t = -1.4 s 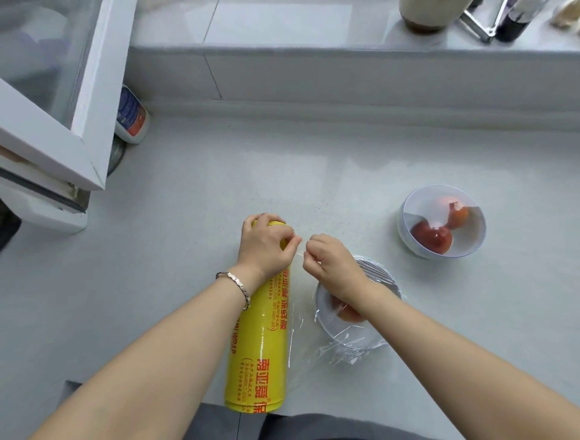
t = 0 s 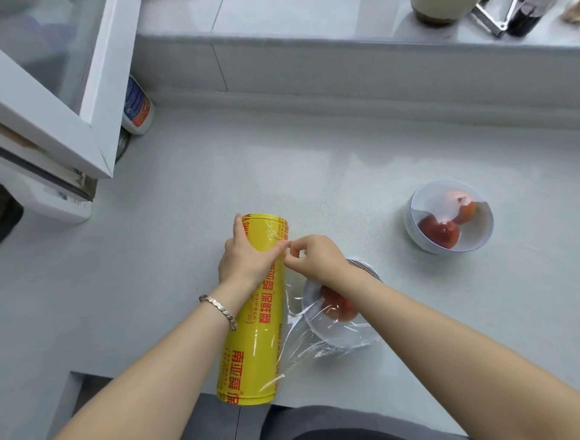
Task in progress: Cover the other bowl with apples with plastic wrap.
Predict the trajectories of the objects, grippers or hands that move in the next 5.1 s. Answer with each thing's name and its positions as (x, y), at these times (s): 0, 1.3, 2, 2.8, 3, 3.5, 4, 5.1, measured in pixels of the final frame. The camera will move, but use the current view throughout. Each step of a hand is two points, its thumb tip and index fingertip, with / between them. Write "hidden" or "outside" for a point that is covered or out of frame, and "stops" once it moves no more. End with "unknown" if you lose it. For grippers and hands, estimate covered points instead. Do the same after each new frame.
yellow roll of plastic wrap: (255, 308) (268, 311) (270, 313) (280, 324) stops
white bowl with one apple: (343, 305) (343, 305) (365, 313) (372, 315) stops
clear sheet of plastic wrap: (322, 310) (334, 313) (347, 314) (350, 325) (349, 323) (353, 326) (352, 324) (366, 329)
left hand: (285, 238)/(235, 210) (299, 242)/(254, 217) (298, 241)/(249, 216) (302, 249)/(254, 227) stops
right hand: (284, 253)/(298, 263) (308, 251)/(320, 259) (388, 289)/(370, 277) (324, 257)/(332, 275) (334, 256)/(335, 265) (291, 291)/(308, 299) (313, 282)/(315, 286) (323, 308)/(305, 302)

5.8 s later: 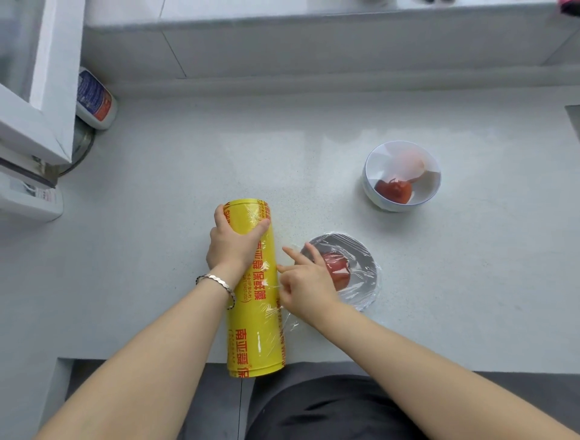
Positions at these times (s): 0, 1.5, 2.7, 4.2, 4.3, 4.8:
yellow roll of plastic wrap: (253, 287) (252, 246) (253, 246) (247, 248) (244, 248) (253, 223)
clear sheet of plastic wrap: (329, 280) (335, 274) (338, 275) (342, 276) (352, 274) (357, 275)
left hand: (266, 217)/(221, 203) (268, 227)/(229, 222) (268, 226)/(227, 222) (261, 228)/(231, 225) (255, 228)/(232, 225) (252, 184)/(246, 203)
right hand: (285, 304)/(287, 304) (278, 267)/(281, 273) (277, 267)/(283, 277) (301, 306)/(300, 308) (308, 313)/(312, 315) (266, 262)/(298, 196)

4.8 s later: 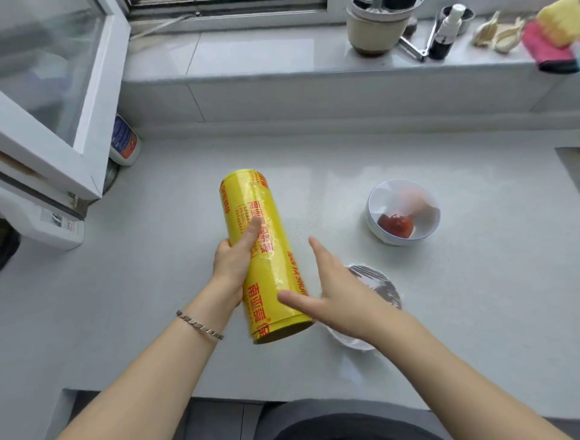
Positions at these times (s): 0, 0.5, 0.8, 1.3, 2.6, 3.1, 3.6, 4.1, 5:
yellow roll of plastic wrap: (264, 254) (322, 237) (335, 212) (276, 125) (265, 139) stops
clear sheet of plastic wrap: (362, 307) (362, 307) (362, 307) (362, 307) (344, 306) (337, 304) (337, 305) (335, 300) (329, 291)
left hand: (264, 218)/(256, 235) (326, 203)/(318, 197) (352, 208)/(326, 164) (305, 141)/(252, 116) (320, 256)/(325, 260) (313, 260)/(317, 263) (313, 284)/(304, 288) (287, 256)/(292, 269) (287, 225)/(288, 227)
right hand: (276, 293)/(306, 230) (320, 188)/(322, 189) (372, 115)/(337, 139) (375, 237)/(368, 234) (367, 286)/(370, 263) (330, 262)/(338, 268) (336, 277)/(354, 277) (338, 258)/(351, 268) (344, 247)/(356, 254)

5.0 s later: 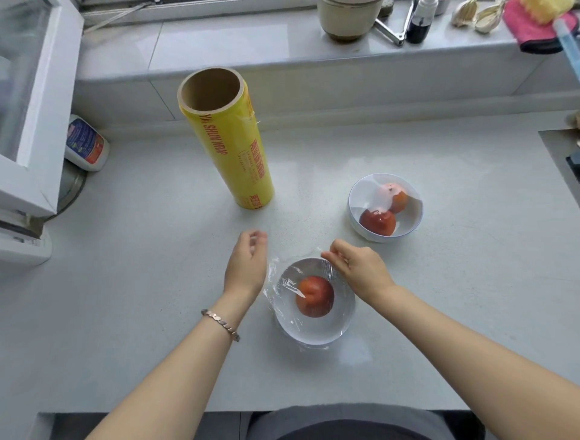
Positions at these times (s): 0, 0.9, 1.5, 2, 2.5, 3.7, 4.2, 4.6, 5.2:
clear sheet of plastic wrap: (310, 297) (317, 290) (320, 303) (322, 302) (327, 299) (318, 298) (326, 296) (316, 292) (318, 299)
left hand: (263, 230)/(265, 232) (277, 246)/(279, 252) (291, 262)/(289, 269) (346, 323)/(312, 250) (350, 339)/(316, 253) (326, 345)/(324, 253) (328, 343)/(327, 254) (352, 318)/(290, 256) (333, 348)/(314, 255)
right hand: (322, 250)/(336, 256) (322, 237)/(330, 248) (322, 253)/(337, 262) (336, 264)/(337, 277) (355, 247)/(355, 257) (354, 265)/(354, 279) (374, 260)/(373, 271) (353, 269)/(344, 292) (351, 256)/(352, 267)

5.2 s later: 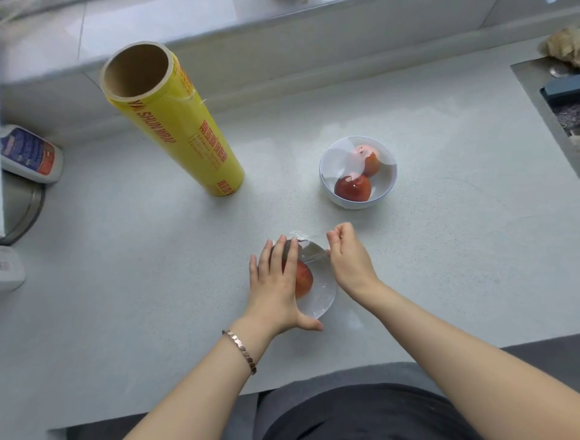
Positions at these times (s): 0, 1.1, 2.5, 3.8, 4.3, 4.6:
white bowl with one apple: (296, 281) (302, 282) (299, 279) (300, 281) (305, 291) (311, 307)
clear sheet of plastic wrap: (300, 277) (305, 279) (303, 277) (300, 280) (305, 288) (310, 307)
left hand: (323, 322)/(290, 234) (326, 319)/(289, 231) (331, 312)/(284, 227) (277, 237)/(273, 264) (287, 261)/(286, 255) (310, 300)/(296, 272)
right hand: (328, 228)/(331, 239) (326, 241)/(329, 263) (325, 252)/(335, 269) (328, 277)/(328, 267) (341, 287)/(339, 243) (316, 266)/(320, 270)

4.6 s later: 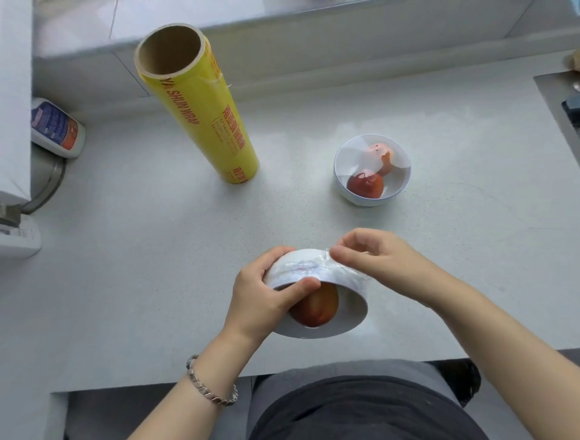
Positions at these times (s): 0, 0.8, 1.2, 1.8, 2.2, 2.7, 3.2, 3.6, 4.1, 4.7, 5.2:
white bowl with one apple: (316, 293) (316, 293) (317, 294) (305, 282) (308, 285) (329, 301) (327, 298) (329, 307) (326, 308) (319, 307) (322, 301)
clear sheet of plastic wrap: (317, 290) (317, 285) (320, 292) (305, 280) (308, 285) (329, 299) (329, 295) (331, 304) (329, 304) (325, 296) (321, 299)
left hand: (319, 283)/(305, 257) (329, 303)/(311, 250) (325, 310)/(307, 247) (308, 283)/(288, 243) (294, 281)/(284, 247) (336, 290)/(331, 248) (340, 315)/(319, 258) (343, 328)/(322, 269) (338, 324)/(320, 268) (326, 315)/(310, 263) (325, 317)/(310, 254)
right hand: (327, 250)/(329, 257) (324, 219)/(337, 227) (308, 250)/(327, 257) (312, 283)/(294, 244) (324, 309)/(305, 248) (342, 302)/(326, 263) (337, 262)/(340, 274) (344, 282)/(344, 285) (344, 270)/(357, 286) (327, 223)/(335, 237) (306, 257)/(321, 270)

